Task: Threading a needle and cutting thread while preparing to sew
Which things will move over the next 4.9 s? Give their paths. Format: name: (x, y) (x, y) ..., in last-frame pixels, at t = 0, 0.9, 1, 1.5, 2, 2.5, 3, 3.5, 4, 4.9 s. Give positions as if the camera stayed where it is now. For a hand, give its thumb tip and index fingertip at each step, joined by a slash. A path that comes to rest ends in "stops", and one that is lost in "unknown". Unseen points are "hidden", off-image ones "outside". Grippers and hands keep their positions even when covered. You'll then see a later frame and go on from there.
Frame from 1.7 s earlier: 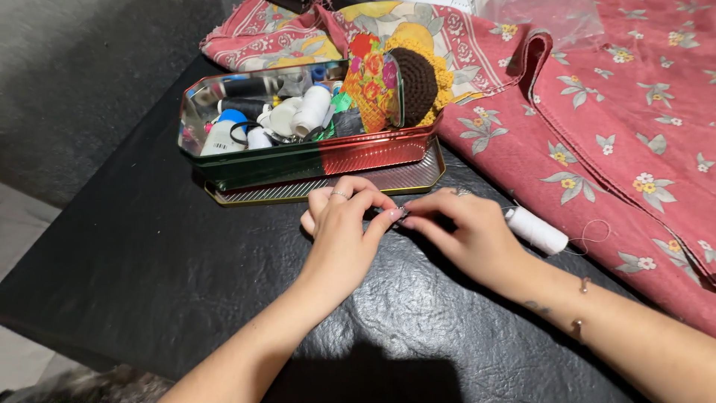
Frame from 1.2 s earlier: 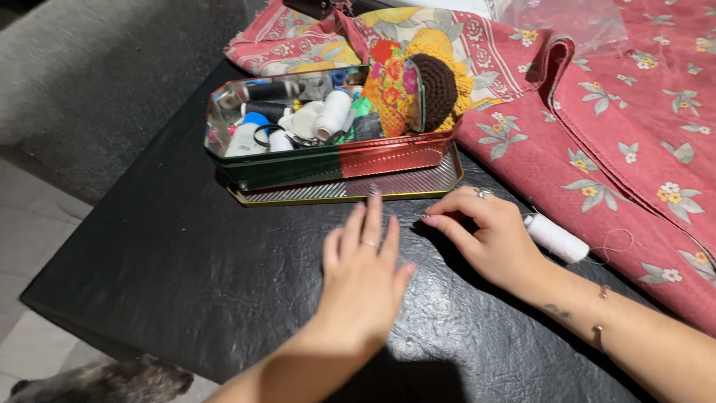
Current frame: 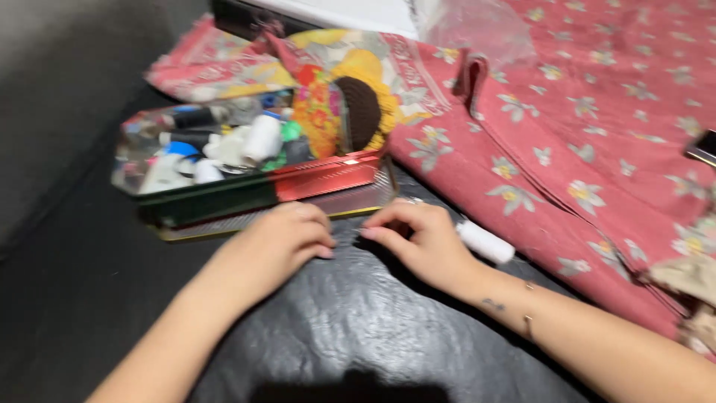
left hand: (333, 251)/(327, 250) (335, 270)/(326, 250) (332, 267)/(323, 251) (336, 258)/(321, 254) (333, 276)/(322, 272) (328, 263)/(320, 260) (327, 277)/(318, 280) (325, 259)/(320, 257) (346, 276)/(354, 247) (310, 262)/(316, 255)

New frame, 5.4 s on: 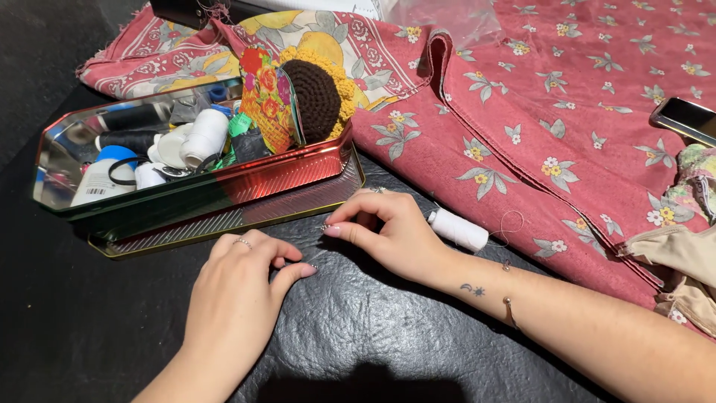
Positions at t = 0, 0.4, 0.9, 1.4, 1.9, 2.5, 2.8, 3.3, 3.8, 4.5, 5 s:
sewing needle: (312, 256) hidden hidden hidden (312, 264) (302, 260) (300, 251) (310, 253) (322, 225) (295, 238) (296, 242)
left hand: (313, 269)/(293, 262) (312, 273)/(295, 269) (271, 245)/(270, 238) (290, 258)/(274, 248) (305, 281)/(287, 257) (292, 263)/(286, 268) (288, 257)/(282, 259) (302, 266)/(294, 254) (300, 261)/(296, 260) (294, 258)/(282, 208) (291, 249)/(283, 251)
right hand: (329, 231)/(329, 227) (330, 226)/(331, 221) (320, 291)/(317, 285) (319, 279)/(314, 268) (320, 263)/(317, 257) (315, 270)/(316, 264) (313, 269)/(314, 264) (324, 252)/(320, 246) (333, 224)/(332, 218) (337, 213)/(338, 207) (335, 213)/(338, 209)

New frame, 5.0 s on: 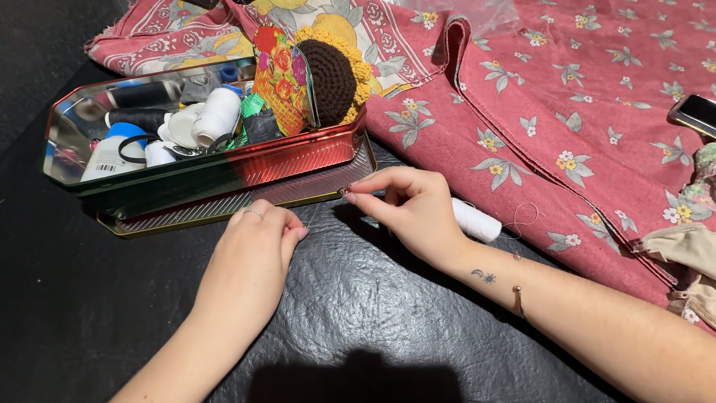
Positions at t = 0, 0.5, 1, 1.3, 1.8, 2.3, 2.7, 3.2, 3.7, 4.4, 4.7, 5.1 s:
sewing needle: (308, 226) hidden hidden hidden (317, 227) (326, 241) (321, 247) (306, 255) (314, 239) (315, 228) (315, 224) (316, 217)
left hand: (303, 232)/(295, 234) (313, 239)/(321, 213) (320, 273)/(327, 231) (324, 258)/(332, 233) (328, 249)/(320, 218) (323, 249)/(314, 243) (314, 242)/(305, 239) (308, 277)/(328, 252) (316, 253)/(326, 233) (318, 259)/(319, 236) (315, 258)/(315, 237) (315, 231)/(314, 212)

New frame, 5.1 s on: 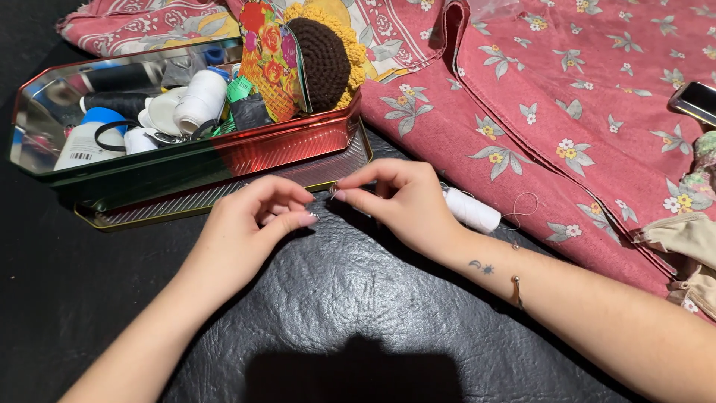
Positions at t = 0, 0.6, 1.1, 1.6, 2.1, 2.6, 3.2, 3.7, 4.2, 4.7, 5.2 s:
sewing needle: (312, 208) (320, 220) (325, 212) (324, 208) (325, 218) (327, 223) stops
left hand: (312, 222)/(310, 203) (317, 226)/(309, 184) (320, 219)/(320, 219) (313, 213)/(316, 203) (322, 227)/(278, 198) (323, 229)/(281, 203) (327, 232)/(281, 205) (325, 234)/(275, 211) stops
right hand: (340, 195)/(340, 188) (335, 215)/(342, 182) (328, 227)/(330, 212) (336, 204)/(335, 203) (338, 221)/(339, 217) (337, 230)/(341, 224) (340, 233)/(343, 229) (334, 233)/(350, 232) stops

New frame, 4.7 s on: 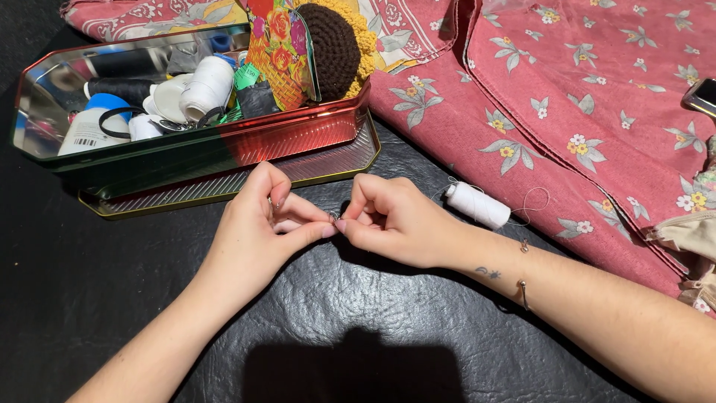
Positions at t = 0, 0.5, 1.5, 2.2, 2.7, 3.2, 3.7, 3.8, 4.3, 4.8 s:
red and green sewing tin: (194, 114) (194, 114) (194, 114) (194, 114) (194, 114) (194, 114) (194, 114) (194, 114) (208, 105) (208, 103)
floral needle card: (277, 48) (277, 48) (277, 48) (277, 48) (277, 48) (277, 48) (277, 48) (277, 48) (277, 48) (308, 72)
crocheted sunflower pincushion: (335, 48) (335, 48) (335, 48) (335, 48) (335, 48) (335, 48) (335, 48) (335, 48) (335, 48) (359, 50)
white thread spool: (206, 87) (206, 87) (206, 87) (206, 87) (206, 87) (206, 87) (206, 87) (206, 87) (206, 87) (227, 113)
small cream plastic bottle: (170, 98) (170, 98) (170, 98) (170, 98) (170, 98) (170, 98) (170, 98) (170, 98) (170, 98) (190, 100)
left hand: (331, 230)/(281, 206) (331, 229)/(281, 207) (331, 230)/(283, 208) (319, 218)/(299, 210) (304, 204)/(327, 195) (334, 229)/(332, 223) (325, 221)/(322, 223) (324, 225)/(320, 225) (208, 175)/(180, 130) (211, 174)/(215, 177)
right hand: (337, 229)/(354, 226) (337, 230)/(354, 227) (339, 228)/(355, 226) (334, 225)/(347, 222) (311, 315)/(336, 309) (341, 237)/(355, 230) (343, 236)/(352, 227) (346, 234)/(354, 226) (345, 243)/(354, 236) (344, 246)/(351, 242)

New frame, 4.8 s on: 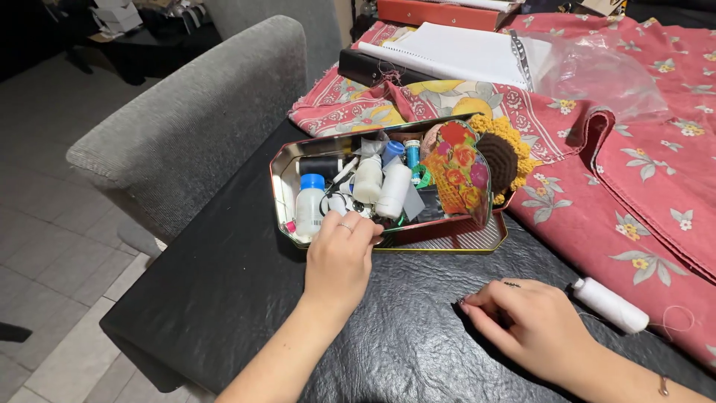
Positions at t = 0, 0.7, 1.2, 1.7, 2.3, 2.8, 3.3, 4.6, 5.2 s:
floral needle card: (458, 170) (470, 186) (468, 169) hidden hidden (457, 174) (393, 135) (351, 172) (349, 171)
crocheted sunflower pincushion: (501, 158) (518, 174) (517, 170) (517, 159) (518, 162) (500, 157) (444, 193) (421, 186) (421, 186)
white thread spool: (393, 191) (418, 224) (397, 203) (398, 170) (395, 174) (395, 208) (395, 208) hidden hidden
small cream plastic bottle: (368, 179) (374, 197) (369, 194) (360, 183) (351, 169) (351, 174) (351, 174) hidden hidden
left hand: (370, 232)/(374, 235) (369, 241)/(378, 253) (373, 245)/(377, 254) (370, 236)/(375, 242) (375, 235)/(373, 247) (372, 239)/(373, 241) (372, 241)/(372, 241) (372, 235)/(364, 234) (369, 240)/(366, 230)
right hand: (466, 313)/(471, 311) (461, 332)/(443, 298) (425, 241)/(399, 228) (420, 178)/(415, 172) (414, 184)/(410, 180) (473, 202)/(499, 114) (403, 171)/(437, 166) (469, 191)/(465, 172) (464, 176)/(457, 166)

